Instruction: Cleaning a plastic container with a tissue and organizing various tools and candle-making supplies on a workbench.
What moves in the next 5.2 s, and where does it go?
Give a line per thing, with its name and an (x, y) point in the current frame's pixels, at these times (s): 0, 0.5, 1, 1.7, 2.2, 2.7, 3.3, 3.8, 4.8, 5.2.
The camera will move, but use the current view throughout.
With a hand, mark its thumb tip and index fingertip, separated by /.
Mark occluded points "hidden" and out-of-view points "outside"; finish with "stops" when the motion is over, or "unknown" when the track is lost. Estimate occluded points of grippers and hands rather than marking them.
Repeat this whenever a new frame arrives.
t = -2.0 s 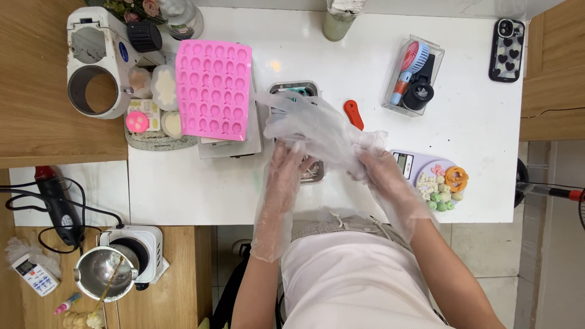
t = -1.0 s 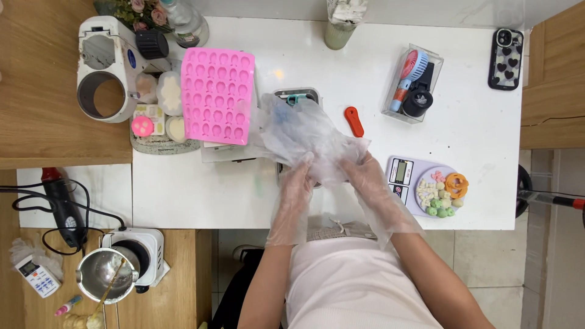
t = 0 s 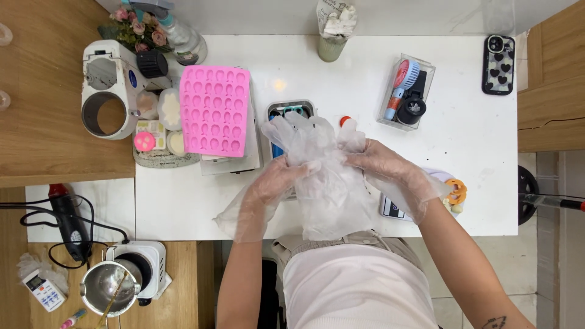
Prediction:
bundle of clear plastic gloves: (324, 178) (328, 189) (345, 194) (354, 197) (349, 187) (343, 167) (356, 193) (337, 170) (353, 181) (356, 190)
left hand: (312, 167)/(318, 155) (297, 171)/(300, 173) (309, 170)/(328, 180) (329, 188)/(327, 184) (327, 173)/(329, 170) (323, 174)/(328, 163) (316, 191)/(339, 149) (337, 179)/(342, 180) (335, 144)/(343, 134) (349, 165)/(358, 148)
right hand: (342, 161)/(337, 155) (371, 174)/(358, 172) (378, 159)/(354, 143) (367, 166)/(353, 157) (360, 175)/(346, 167) (361, 157)/(352, 149) (402, 184)/(388, 184) (398, 124)/(390, 113) (361, 209)/(348, 197) (361, 208)/(350, 196)

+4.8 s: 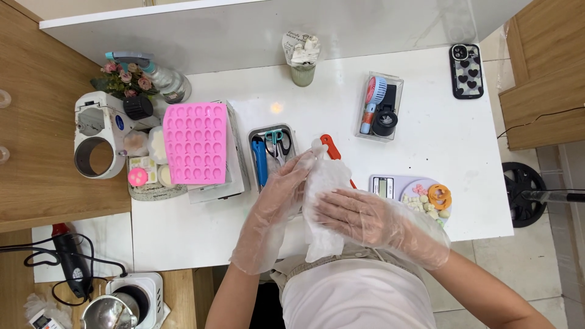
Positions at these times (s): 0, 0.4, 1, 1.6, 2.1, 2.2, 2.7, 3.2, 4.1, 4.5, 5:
bundle of clear plastic gloves: (325, 196) (329, 205) (332, 180) (346, 178) (374, 166) (370, 167) (333, 142) (327, 107) (338, 112) stops
red long-handled spatula: (333, 150) (333, 150) (333, 150) (333, 150) (333, 150) (333, 150) (333, 150) (350, 133) (329, 96) (327, 117) (327, 117)
left hand: (306, 163)/(317, 152) (322, 181)/(331, 164) (324, 172)/(331, 160) (338, 186)/(339, 175) (381, 173)/(365, 144) (369, 177)/(364, 154) (325, 145)/(319, 141) (320, 110)/(311, 104) (320, 155)/(322, 150) (284, 163)/(272, 142) (280, 141)/(271, 143)
right hand: (334, 222)/(319, 213) (336, 221)/(322, 211) (341, 183)/(334, 173) (354, 173)/(362, 160) (381, 168)/(381, 168) (377, 166)/(378, 167) (355, 144)/(360, 139) (354, 150)/(359, 144) (341, 128)/(341, 107) (342, 148)/(344, 126) (362, 182)/(364, 164)

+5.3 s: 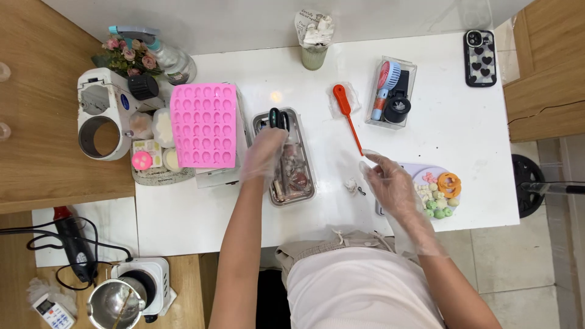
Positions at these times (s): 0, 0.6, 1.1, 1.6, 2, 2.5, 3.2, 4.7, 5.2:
large black-handled scissors: (280, 123) (282, 128) (291, 127) (312, 172) (290, 177) (294, 182) (291, 199) (321, 147) (321, 144)
small teal scissors: (274, 118) (257, 112) (227, 123) (270, 170) (261, 176) (273, 182) (275, 198) (242, 165) (266, 162)
left hand: (289, 133)/(290, 135) (269, 110)/(280, 112) (243, 127)/(248, 124) (301, 179)/(301, 169) (292, 190)/(280, 178) (293, 187)/(295, 185) (290, 203)/(286, 195) (256, 158)/(259, 155) (270, 155)/(282, 152)
right hand: (362, 170)/(365, 154) (289, 117)/(292, 109) (330, 112)/(320, 99) (342, 210)/(325, 200) (309, 224)/(293, 215) (343, 187)/(348, 185) (304, 140)/(303, 137) (321, 169)/(329, 154) (323, 160)/(331, 148)

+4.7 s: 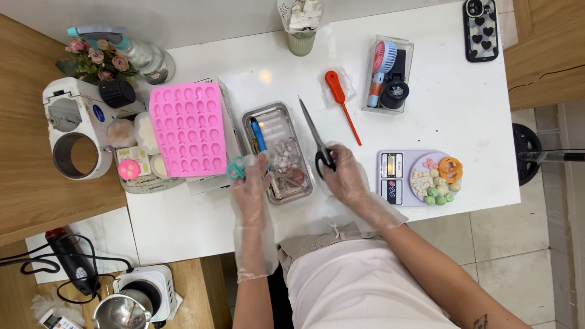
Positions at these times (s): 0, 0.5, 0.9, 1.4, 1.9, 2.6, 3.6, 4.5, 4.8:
small teal scissors: (239, 169) (263, 162) (331, 161) (337, 132) (338, 125) stops
blue utility knife: (259, 136) (259, 136) (259, 136) (259, 136) (259, 136) (274, 155) (370, 126) (352, 122) (352, 122)
small silver metal tool: hidden hidden hidden hidden (294, 181) (294, 181) (294, 181) (283, 181) (333, 148)
left hand: (252, 163)/(255, 158) (267, 158)/(279, 151) (332, 158)/(340, 146) (290, 178)/(284, 172) (258, 196)/(259, 190) (263, 193)/(264, 189) (271, 175)/(273, 170) (258, 186)/(254, 176) (256, 186)/(253, 177)
right hand: (321, 166)/(328, 149) (322, 155)/(330, 141) (339, 183)/(335, 182) (341, 143)/(344, 149) (333, 135)/(342, 138) (288, 166)/(287, 165) (381, 142)/(382, 137) (297, 182)/(300, 180) (323, 154)/(333, 155)

